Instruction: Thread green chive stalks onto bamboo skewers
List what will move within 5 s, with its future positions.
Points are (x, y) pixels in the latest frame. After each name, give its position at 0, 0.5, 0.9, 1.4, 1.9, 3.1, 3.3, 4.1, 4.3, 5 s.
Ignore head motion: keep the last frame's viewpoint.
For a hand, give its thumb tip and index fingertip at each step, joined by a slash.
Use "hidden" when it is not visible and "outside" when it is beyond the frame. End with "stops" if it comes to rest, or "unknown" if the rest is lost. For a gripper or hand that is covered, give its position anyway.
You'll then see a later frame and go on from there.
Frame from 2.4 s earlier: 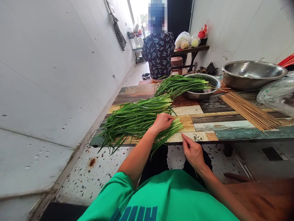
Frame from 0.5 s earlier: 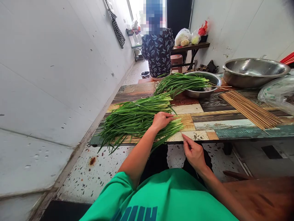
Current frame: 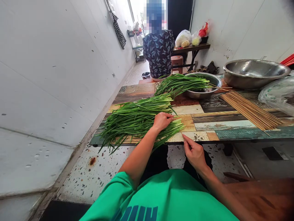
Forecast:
bamboo skewer of green chives: (168, 130) (168, 131) (168, 131) (168, 130) (170, 130) (162, 128) (161, 128) (170, 130) stops
left hand: (172, 118)/(174, 117) (172, 118)/(173, 117) (173, 119)/(173, 117) (173, 118)/(174, 117) (177, 121)/(176, 120) (178, 130)/(178, 123) (179, 131)/(178, 124) (169, 117)/(169, 118) (171, 119)/(173, 118) (171, 119)/(174, 118)

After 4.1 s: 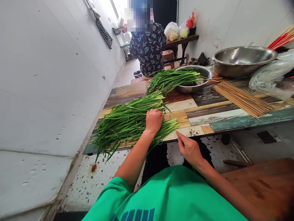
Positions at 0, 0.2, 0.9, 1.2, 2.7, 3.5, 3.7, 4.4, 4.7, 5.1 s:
left hand: (163, 116)/(163, 116) (165, 117)/(167, 116) (165, 117)/(168, 115) (166, 115)/(169, 115) (168, 119)/(171, 118) (165, 116)/(167, 116) stops

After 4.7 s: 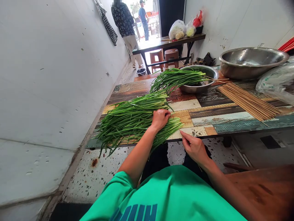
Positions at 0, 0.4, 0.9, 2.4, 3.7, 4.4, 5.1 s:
bamboo skewer of green chives: (167, 129) (167, 130) (166, 129) (167, 130) (166, 130) (167, 127) (151, 103)
left hand: (169, 115)/(171, 115) (170, 116)/(171, 115) (168, 114)/(170, 114) (169, 114)/(171, 116) (169, 115)/(170, 116) (170, 114)/(172, 113) (154, 120)/(143, 104)
right hand: (183, 138)/(178, 131) (183, 138)/(178, 132) (183, 138)/(178, 131) (184, 139)/(178, 132) (183, 138)/(178, 132) (184, 136)/(178, 129) (176, 111)/(169, 101)

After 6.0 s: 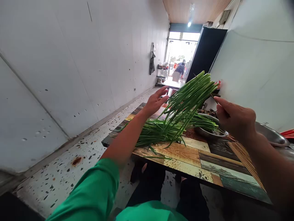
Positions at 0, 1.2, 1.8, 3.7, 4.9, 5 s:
bamboo skewer of green chives: (191, 96) (198, 107) (202, 110) (196, 118) stops
left hand: (168, 97)/(169, 88) (184, 113)/(187, 117) (192, 112)/(193, 110) (173, 153)/(174, 153) (165, 135)/(164, 136) (166, 136)/(166, 137)
right hand: (219, 106)/(212, 98) (233, 110)/(227, 102) (225, 115)/(223, 113) unknown

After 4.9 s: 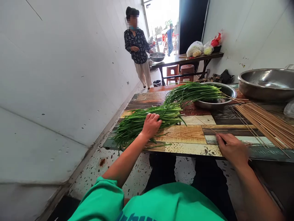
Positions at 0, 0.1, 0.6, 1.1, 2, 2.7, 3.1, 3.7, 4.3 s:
bare bamboo skewer: (217, 133) (216, 133) (216, 134) (217, 134) (216, 133) (216, 133) (216, 133) (217, 133) (203, 155)
left hand: (161, 122)/(161, 123) (163, 122)/(163, 123) (185, 128)/(184, 129) (165, 116)/(158, 105) (162, 138)/(162, 120) (160, 135)/(162, 117) (162, 144)/(165, 128) (157, 136)/(159, 131) (173, 137)/(173, 138)
right hand: (218, 135)/(217, 137) (218, 135)/(217, 137) (218, 136)/(217, 137) (218, 136)/(218, 137) (218, 135)/(217, 137) (218, 136)/(217, 137) (218, 136)/(217, 136) (218, 135)/(218, 136) (204, 161)/(200, 150)

